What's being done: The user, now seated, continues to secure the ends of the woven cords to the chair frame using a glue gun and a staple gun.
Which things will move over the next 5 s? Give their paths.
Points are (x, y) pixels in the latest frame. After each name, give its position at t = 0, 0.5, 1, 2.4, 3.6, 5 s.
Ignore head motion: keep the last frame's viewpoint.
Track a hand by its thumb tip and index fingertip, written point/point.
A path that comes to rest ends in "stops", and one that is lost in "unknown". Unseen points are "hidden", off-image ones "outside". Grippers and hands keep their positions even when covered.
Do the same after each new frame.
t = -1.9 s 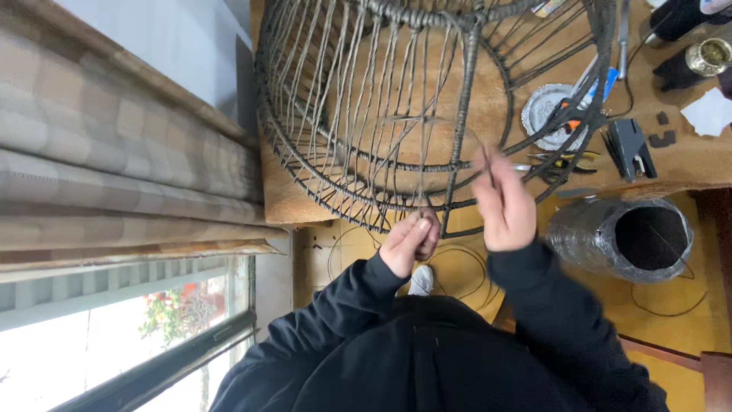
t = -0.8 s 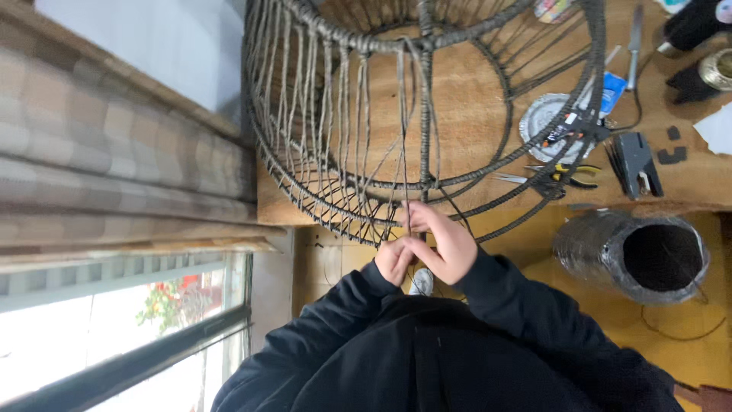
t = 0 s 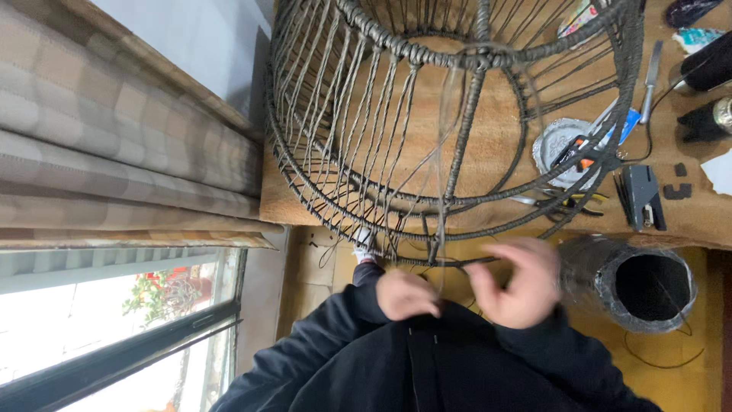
long gray-brown weaving cord: (441, 246) (436, 243) (459, 249) (480, 217) (448, 155) (445, 153)
left hand: (432, 304)/(432, 310) (430, 299)/(433, 301) (437, 316)/(437, 313) (425, 133)/(431, 116) (438, 88)/(406, 73) (454, 92)/(431, 100)
right hand: (466, 257)/(484, 247) (442, 282)/(427, 268) (464, 292)/(444, 289) (481, 245)/(463, 250) (423, 196)/(424, 198) (428, 202)/(432, 203)

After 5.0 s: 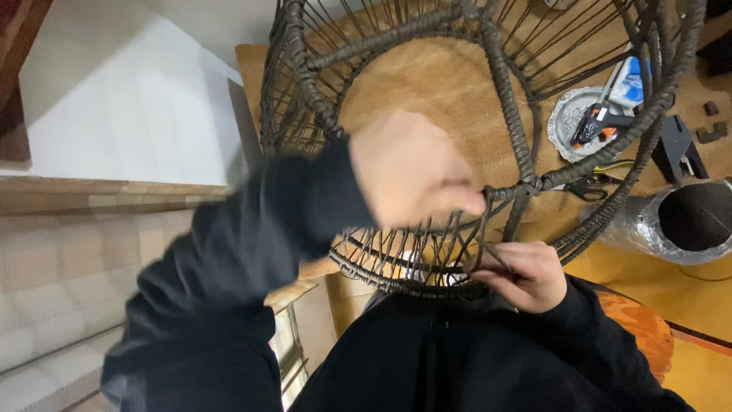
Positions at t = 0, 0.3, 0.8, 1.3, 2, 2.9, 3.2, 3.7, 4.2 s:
long gray-brown weaving cord: (485, 243) (485, 242) (543, 251) (509, 249) (480, 261) (458, 230) (455, 222) (413, 223) (420, 231)
left hand: (489, 209)/(461, 206) (486, 210)/(455, 191) (498, 204)/(466, 182) (457, 278)/(436, 279) (516, 339)/(519, 302) (484, 266)/(489, 228) (465, 311)/(497, 242) (513, 169)/(507, 154) (530, 167)/(552, 153)
right hand: (477, 281)/(480, 277) (475, 279)/(475, 274) (539, 273)/(506, 250) (509, 271)/(512, 279) (494, 259)/(487, 257) (476, 213)/(470, 218) (490, 150)/(476, 154) (499, 163)/(477, 121) (521, 231)/(520, 210)

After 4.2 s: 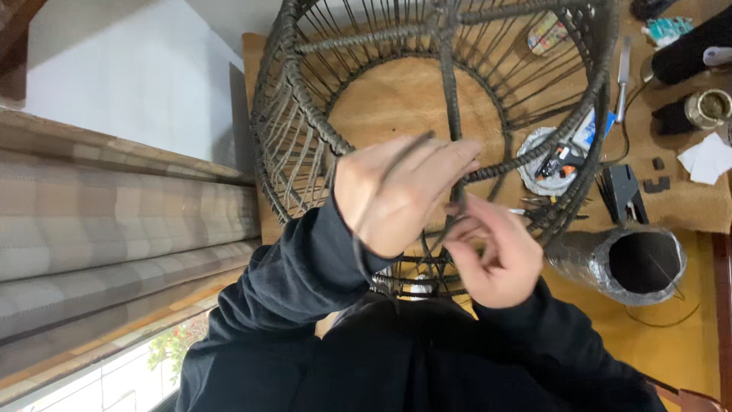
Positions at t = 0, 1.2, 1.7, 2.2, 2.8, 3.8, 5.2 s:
long gray-brown weaving cord: (372, 212) (442, 275) (438, 299) (458, 304) (400, 312) (446, 325) (461, 318)
left hand: (459, 165)/(475, 155) (408, 340)/(410, 349) (450, 372)/(442, 364) (424, 369)/(425, 363) (423, 363)/(419, 361) (445, 382)/(457, 359) (436, 394)/(448, 379)
right hand: (460, 228)/(461, 209) (445, 311)/(430, 325) (455, 328)/(434, 342) (462, 362)/(445, 365) (423, 372)/(429, 359) (456, 376)/(453, 378) (449, 370)/(445, 370)

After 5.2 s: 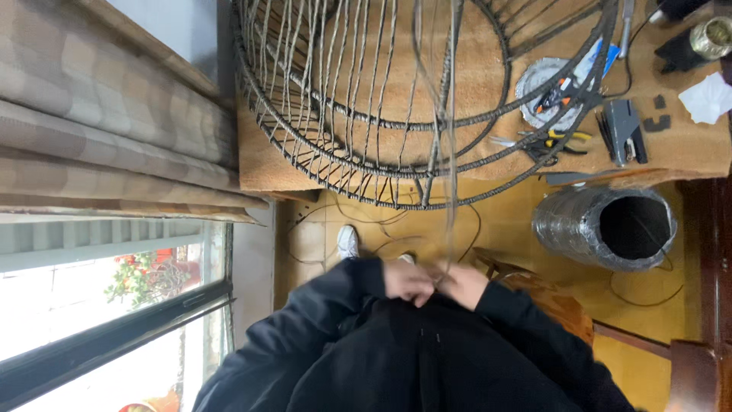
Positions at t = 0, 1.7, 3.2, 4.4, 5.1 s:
long gray-brown weaving cord: (450, 229) (443, 223) (415, 170) (410, 221) (417, 202)
left hand: (419, 304)/(433, 290) (413, 290)/(423, 282) (397, 191)/(396, 215) (392, 209)/(397, 241) (412, 240)/(410, 257)
right hand: (434, 285)/(429, 289) (438, 278)/(427, 272) (432, 181)/(440, 161) (435, 236)/(428, 196) (417, 269)/(417, 260)

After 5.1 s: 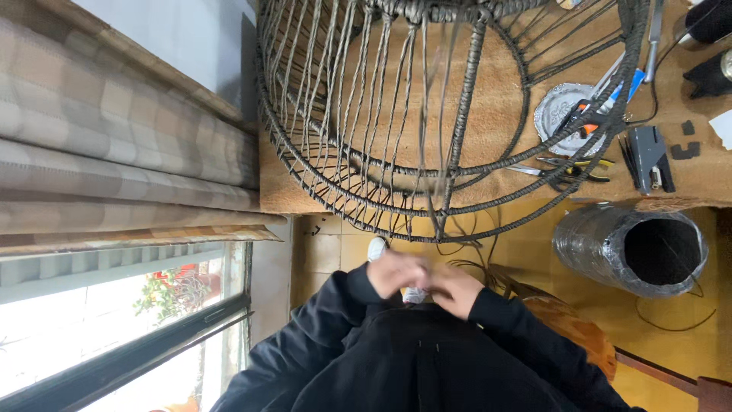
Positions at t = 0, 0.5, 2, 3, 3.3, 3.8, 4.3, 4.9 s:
long gray-brown weaving cord: (435, 235) (425, 245) (438, 121) (424, 116) (440, 140) (433, 118) (439, 109) (439, 103)
left hand: (429, 277)/(426, 292) (433, 290)/(418, 302) (455, 8)/outside (467, 17)/outside (470, 6)/outside (459, 9)/outside (464, 9)/(464, 5) (457, 30)/(447, 0)
right hand: (434, 300)/(434, 291) (431, 282)/(422, 270) (431, 222)/(426, 225) (424, 208)/(424, 203) (433, 255)/(431, 256) (457, 203)/(445, 217) (425, 211)/(432, 173) (436, 157)/(467, 126)

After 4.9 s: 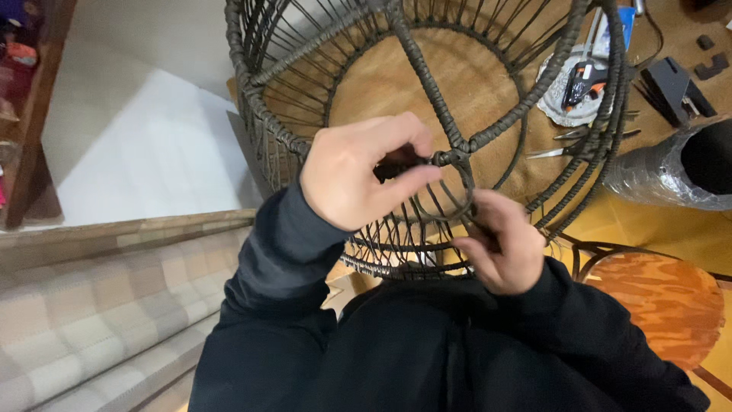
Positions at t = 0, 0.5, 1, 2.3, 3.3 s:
long gray-brown weaving cord: (446, 212) (444, 208) (441, 199) (443, 195) (449, 202)
left hand: (440, 173)/(422, 161) (444, 172)/(416, 155) (441, 174)/(413, 169) (430, 169)/(440, 156) (433, 182)/(421, 158)
right hand: (460, 236)/(477, 199) (476, 263)/(460, 240) (444, 226)/(448, 218) (471, 230)/(456, 196) (475, 231)/(467, 212)

